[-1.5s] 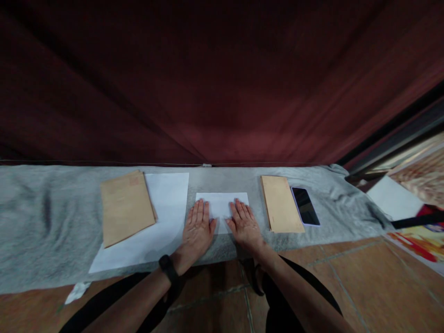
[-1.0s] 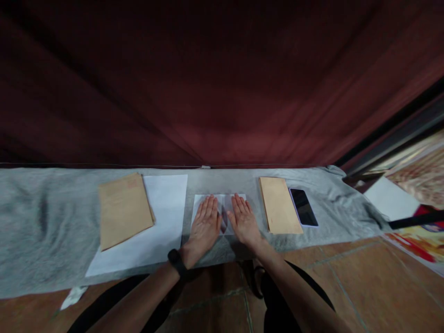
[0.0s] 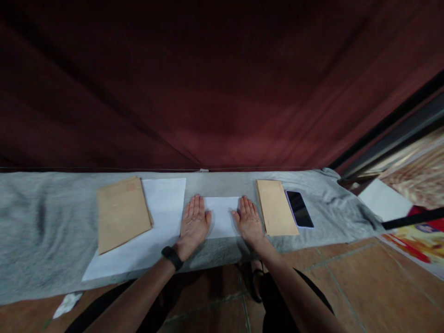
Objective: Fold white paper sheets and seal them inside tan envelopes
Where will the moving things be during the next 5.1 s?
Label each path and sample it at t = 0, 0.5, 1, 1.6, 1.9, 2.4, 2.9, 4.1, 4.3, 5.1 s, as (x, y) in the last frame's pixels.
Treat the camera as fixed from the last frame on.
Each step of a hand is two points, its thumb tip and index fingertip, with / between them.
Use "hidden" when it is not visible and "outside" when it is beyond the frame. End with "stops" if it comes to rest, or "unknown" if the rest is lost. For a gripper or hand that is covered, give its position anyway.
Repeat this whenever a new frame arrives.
left hand: (208, 213)/(201, 199) (219, 238)/(224, 218) (223, 241)/(216, 219) (227, 260)/(225, 233) (222, 242)/(220, 222) (218, 223)/(223, 208) (218, 213)/(223, 201) (214, 214)/(209, 200) (212, 214)/(202, 199) (214, 218)/(216, 201)
right hand: (234, 212)/(241, 200) (219, 239)/(221, 219) (234, 230)/(239, 212) (223, 250)/(222, 228) (229, 234)/(228, 219) (220, 229)/(218, 218) (217, 250)/(212, 237) (226, 218)/(225, 205) (230, 213)/(234, 200) (218, 216)/(219, 203)

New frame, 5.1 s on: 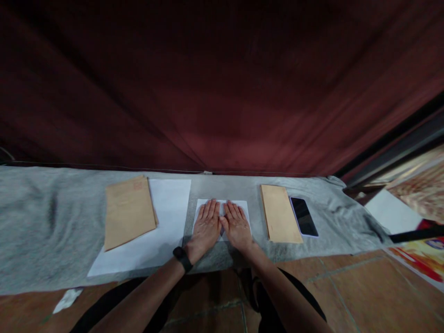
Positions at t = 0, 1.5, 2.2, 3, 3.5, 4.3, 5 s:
left hand: (218, 220)/(220, 204) (217, 256)/(215, 236) (220, 252)/(220, 232) (217, 218)/(216, 204) (212, 219)/(206, 203) (213, 228)/(207, 211) (217, 219)/(219, 205)
right hand: (222, 219)/(223, 205) (217, 241)/(222, 224) (234, 239)/(239, 221) (225, 217)/(230, 204) (235, 217)/(244, 204) (230, 225)/(236, 209) (219, 217)/(221, 205)

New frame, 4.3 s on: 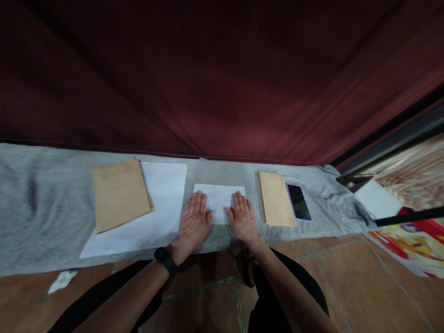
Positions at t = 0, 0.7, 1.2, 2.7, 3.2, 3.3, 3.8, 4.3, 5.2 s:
folded white paper sheet: (219, 203) (219, 203) (219, 203) (219, 203) (219, 203) (219, 203) (220, 202) (216, 176) (219, 203)
left hand: (210, 213)/(205, 197) (214, 204)/(217, 190) (214, 201)/(208, 187) (209, 217)/(205, 200) (219, 221)/(213, 202) (219, 221)/(215, 203) (229, 224)/(224, 201) (213, 191)/(216, 182) (198, 208)/(191, 187)
right hand: (227, 210)/(234, 195) (216, 202)/(219, 191) (224, 199)/(231, 187) (231, 218)/(238, 202) (244, 206)/(247, 198) (244, 206)/(247, 201) (241, 201)/(243, 206) (249, 190)/(236, 193) (237, 203)/(238, 200)

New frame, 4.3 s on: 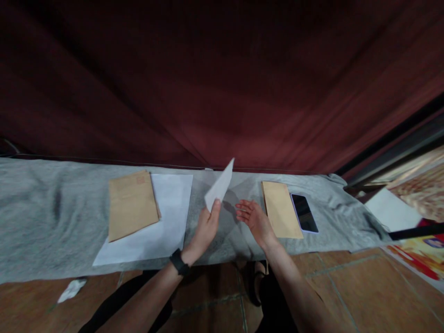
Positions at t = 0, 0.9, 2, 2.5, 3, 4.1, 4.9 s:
folded white paper sheet: (220, 187) (223, 213) (223, 216) stops
left hand: (217, 202)/(219, 192) (203, 218)/(196, 198) (221, 219)/(221, 203) (220, 215)/(220, 200) (213, 213)/(207, 199) (199, 216)/(198, 205) (222, 214)/(223, 203)
right hand: (252, 201)/(239, 203) (241, 213)/(242, 210) (235, 210)/(237, 197) (223, 213)/(224, 202) (232, 214)/(238, 201) (234, 215)/(239, 202) (228, 217)/(227, 205)

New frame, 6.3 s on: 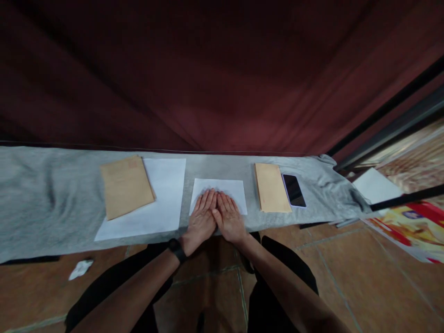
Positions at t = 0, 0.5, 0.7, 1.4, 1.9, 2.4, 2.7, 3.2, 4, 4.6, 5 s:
left hand: (214, 211)/(218, 194) (210, 214)/(205, 199) (208, 211)/(202, 197) (214, 196)/(214, 184) (213, 194)/(206, 182) (211, 196)/(202, 182) (210, 196)/(201, 183) (210, 196)/(201, 183) (213, 204)/(210, 188) (215, 198)/(216, 185) (213, 196)/(208, 183)
right hand: (214, 211)/(217, 195) (226, 214)/(235, 199) (232, 207)/(238, 197) (221, 195)/(223, 184) (228, 193)/(235, 182) (232, 193)/(241, 183) (230, 195)/(237, 183) (227, 200)/(234, 186) (233, 201)/(237, 188) (217, 194)/(220, 184) (228, 194)/(234, 182)

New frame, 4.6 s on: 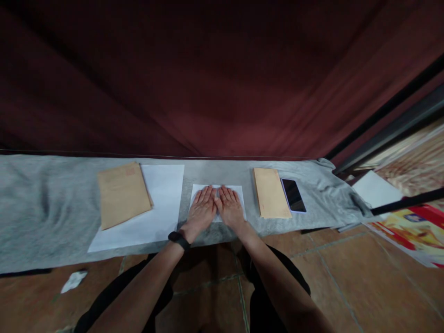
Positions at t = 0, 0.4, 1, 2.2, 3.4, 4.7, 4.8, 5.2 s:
folded white paper sheet: (217, 203) (217, 203) (217, 203) (219, 204) (220, 211) (221, 205) stops
left hand: (213, 204)/(215, 191) (212, 203)/(207, 190) (206, 212)/(198, 197) (222, 220)/(224, 205) (197, 231)/(214, 226) (205, 201)/(204, 205) stops
right hand: (216, 200)/(219, 190) (227, 200)/(233, 188) (236, 205)/(244, 194) (237, 204)/(237, 206) (244, 229)/(228, 222) (237, 205)/(238, 210) stops

